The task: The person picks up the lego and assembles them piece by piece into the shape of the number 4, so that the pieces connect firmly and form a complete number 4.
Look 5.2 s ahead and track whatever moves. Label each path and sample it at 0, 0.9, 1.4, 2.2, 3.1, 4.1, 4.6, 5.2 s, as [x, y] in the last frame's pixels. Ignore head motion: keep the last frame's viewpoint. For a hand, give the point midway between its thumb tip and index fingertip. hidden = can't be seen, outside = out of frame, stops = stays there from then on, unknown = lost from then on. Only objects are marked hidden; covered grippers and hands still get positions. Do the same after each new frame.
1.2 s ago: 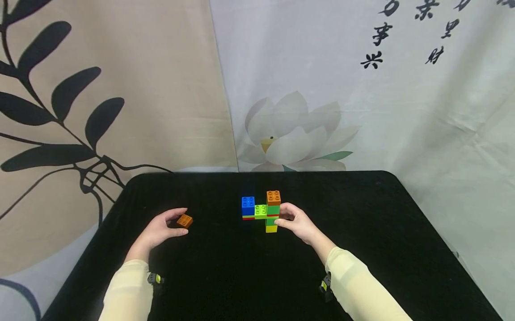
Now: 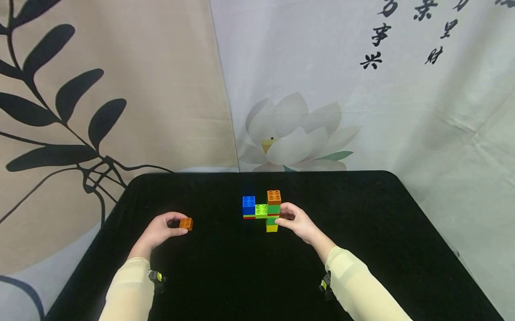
small orange lego brick: [186, 224] [217, 209] [239, 194] [248, 197] [249, 197] [246, 192] [251, 185] [254, 188]
left hand: [182, 223] [213, 208] [235, 194] [245, 195] [249, 201] [246, 194] [246, 187] [245, 195]

